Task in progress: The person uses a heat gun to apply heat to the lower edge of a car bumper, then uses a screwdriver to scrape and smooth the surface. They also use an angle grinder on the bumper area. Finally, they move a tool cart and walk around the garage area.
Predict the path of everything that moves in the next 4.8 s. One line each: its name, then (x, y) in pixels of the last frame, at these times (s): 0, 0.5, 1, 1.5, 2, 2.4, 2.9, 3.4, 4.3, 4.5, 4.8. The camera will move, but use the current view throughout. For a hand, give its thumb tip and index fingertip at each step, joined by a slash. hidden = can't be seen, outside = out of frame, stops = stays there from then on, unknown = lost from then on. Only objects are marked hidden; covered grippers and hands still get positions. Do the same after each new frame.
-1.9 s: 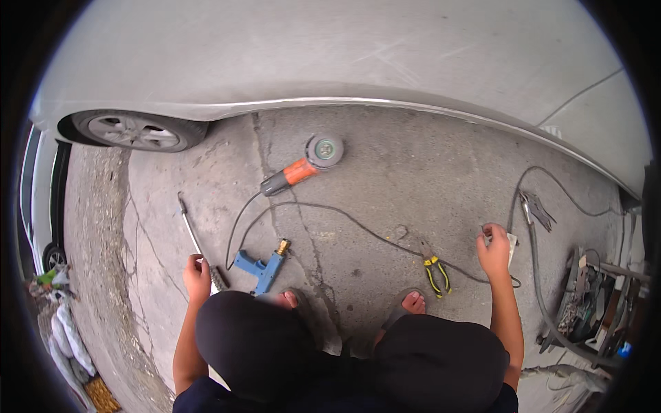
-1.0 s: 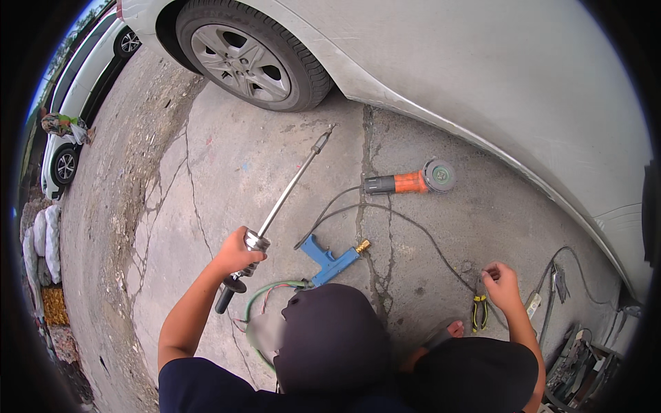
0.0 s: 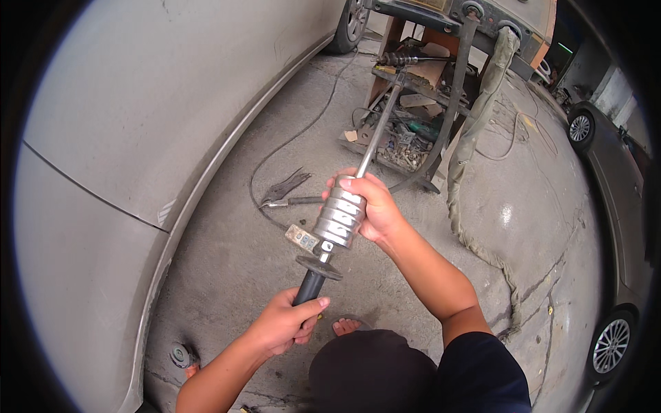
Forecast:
steel slide hammer dent puller: (345, 201) (398, 66) (403, 54) (394, 52) stops
orange and black angle grinder: (188, 363) (188, 363) (188, 363) (188, 363) (188, 363) (188, 363) (188, 363) (188, 363) (196, 368) (199, 367) (202, 365)
white power strip: (304, 240) (304, 240) (304, 240) (304, 240) (304, 240) (304, 240) (304, 240) (304, 240) (315, 250) (311, 261) (299, 273)
left hand: (327, 302)/(311, 309) (401, 133)/(397, 133) (413, 85)/(408, 86) (346, 130)/(331, 126) (202, 397)/(199, 392) outside outside (213, 397)/(189, 389) (214, 390)/(192, 383) (217, 390)/(204, 386) (221, 385)/(218, 382)
right hand: (345, 181)/(338, 176) (415, 96)/(389, 92) (411, 56)/(396, 61) (386, 217)/(374, 222) (325, 259)/(324, 260) (277, 292)/(277, 289) (292, 303)/(291, 294) (330, 253)/(326, 245) (336, 260)/(333, 254) (336, 264)/(334, 259) (288, 281)/(294, 273)

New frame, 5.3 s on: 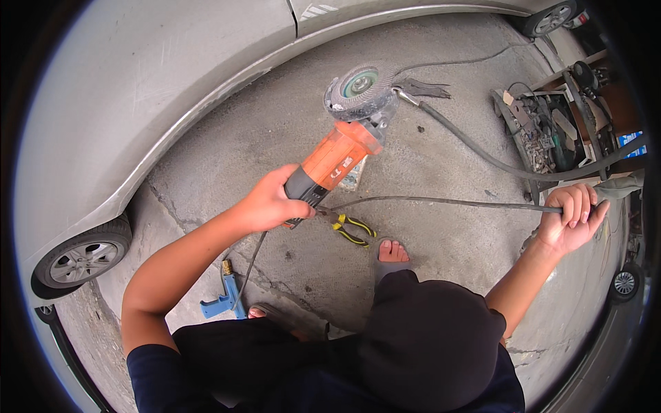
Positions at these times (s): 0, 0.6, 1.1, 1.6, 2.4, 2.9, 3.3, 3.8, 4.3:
orange and black angle grinder: (337, 153) (385, 123) (478, 14) (425, 83) (528, 159) (510, 160) (448, 175) (448, 176) (435, 147)
left hand: (311, 213)/(316, 183) (338, 204)/(329, 154) (182, 235)/(179, 234) (50, 290)/(45, 272) (242, 218)/(244, 224) (284, 248)/(282, 253) (288, 182)/(280, 188) (310, 168)/(295, 164) (408, 152)/(413, 130)
right hand: (606, 202)/(593, 208) (383, 138)/(355, 118) (563, 34)/outside (473, 103)/(421, 20) (514, 177)/(522, 120) (496, 181)/(495, 135) (439, 193)/(437, 164) (442, 192)/(435, 162) (441, 161)/(422, 130)

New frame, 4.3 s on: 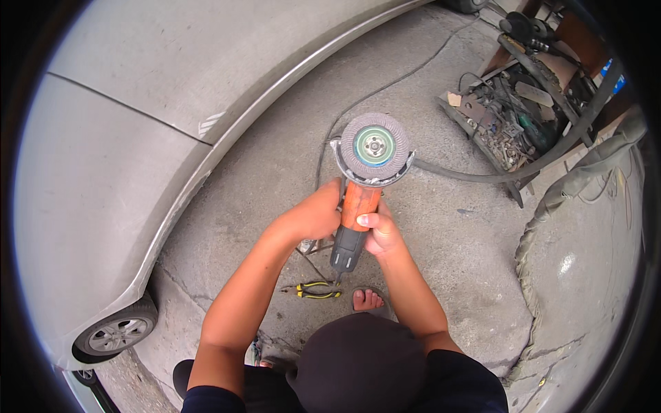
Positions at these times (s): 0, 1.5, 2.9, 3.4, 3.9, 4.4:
orange and black angle grinder: (362, 201) (517, 100) (523, 114) (523, 114) (523, 114) hidden
blue spot welding gun: (255, 349) (255, 349) (241, 324) (217, 337) outside outside
left hand: (343, 211)/(347, 184) (271, 304)/(260, 273) (239, 345)/(232, 328) (216, 360)/(207, 350) outside outside
right hand: (363, 219)/(347, 186) (539, 97)/(539, 116) (349, 266)/(348, 244) (379, 277)/(379, 263) (482, 363)/(483, 361) (544, 401)/(548, 397)

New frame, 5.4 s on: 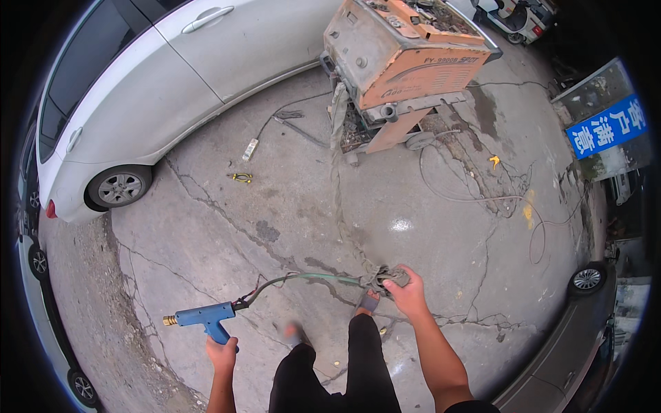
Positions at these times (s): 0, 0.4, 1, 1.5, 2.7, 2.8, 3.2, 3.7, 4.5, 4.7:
blue spot welding gun: (207, 317) (290, 204) (595, 74) (460, 141) (411, 136) stops
thick cloth-wrapped welding cable: (362, 263) (596, 239) hidden hidden (421, 28) (420, 25) (411, 31) stops
left hand: (233, 339)/(224, 338) (337, 256)/(325, 251) (542, 168)/(528, 114) (550, 70)/(541, 48) outside outside (195, 265)/(194, 270) (216, 326)/(216, 326) (268, 198)/(267, 200) (320, 182)/(316, 183)

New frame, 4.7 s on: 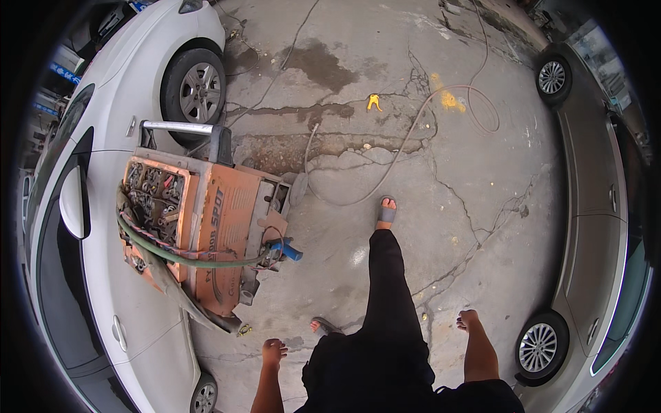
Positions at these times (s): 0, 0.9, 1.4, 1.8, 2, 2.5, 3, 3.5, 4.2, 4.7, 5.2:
long reddish air hose: (403, 145) (403, 145) (386, 175) (440, 74) (505, 18) (524, 36) (507, 48) (511, 50) (519, 30) (510, 9) (505, 0)
yellow air blow gun: (374, 101) (374, 101) (374, 111) (469, 140) (533, 162) (565, 142) (547, 196) (563, 116) (562, 46) (557, 30) (554, 27)
left hand: (278, 343)/(277, 341) (306, 157)/(297, 151) (320, 144)/(317, 145) (346, 10)/(348, 19) unknown
right hand: (458, 314)/(457, 316) (372, 130)/(375, 123) (374, 127)/(378, 128) (455, 174)/(455, 182) (512, 187)/(510, 195) (544, 156)/(542, 158) (518, 212)/(518, 214) (547, 127)/(548, 130) (558, 57)/(558, 61) (552, 37)/(551, 39) (551, 34)/(551, 35)

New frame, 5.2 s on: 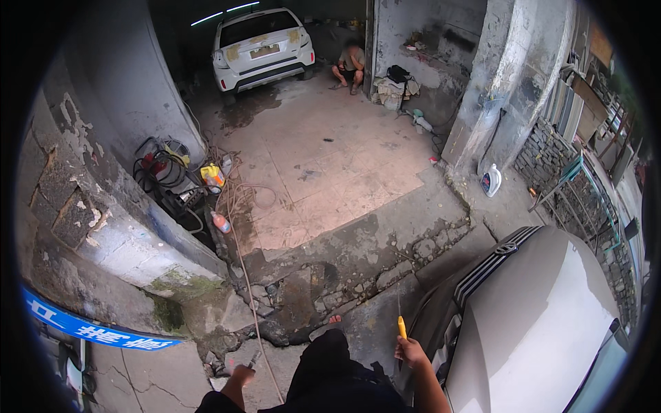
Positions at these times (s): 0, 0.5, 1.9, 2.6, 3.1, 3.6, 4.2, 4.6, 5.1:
long reddish air hose: (253, 310) (256, 249) (372, 92) (290, 240) stops
yellow air blow gun: (402, 327) (430, 249) (434, 115) (432, 128) (428, 126) hidden hidden hidden hidden
left hand: (253, 375)/(248, 374) (260, 243)/(257, 248) (375, 89)/(373, 88) (406, 128)/(406, 129) (382, 121)/(379, 123) (427, 186)/(427, 190) (438, 170)/(438, 176) (425, 171)/(426, 174) (420, 352)/(417, 359)
right hand: (401, 338)/(400, 345) (426, 263)/(426, 269) (432, 126)/(433, 129) (426, 137)/(425, 139) (429, 137)/(429, 138) (415, 117)/(417, 114) (341, 139)/(342, 139) (290, 205)/(291, 205) (290, 254)/(293, 253)

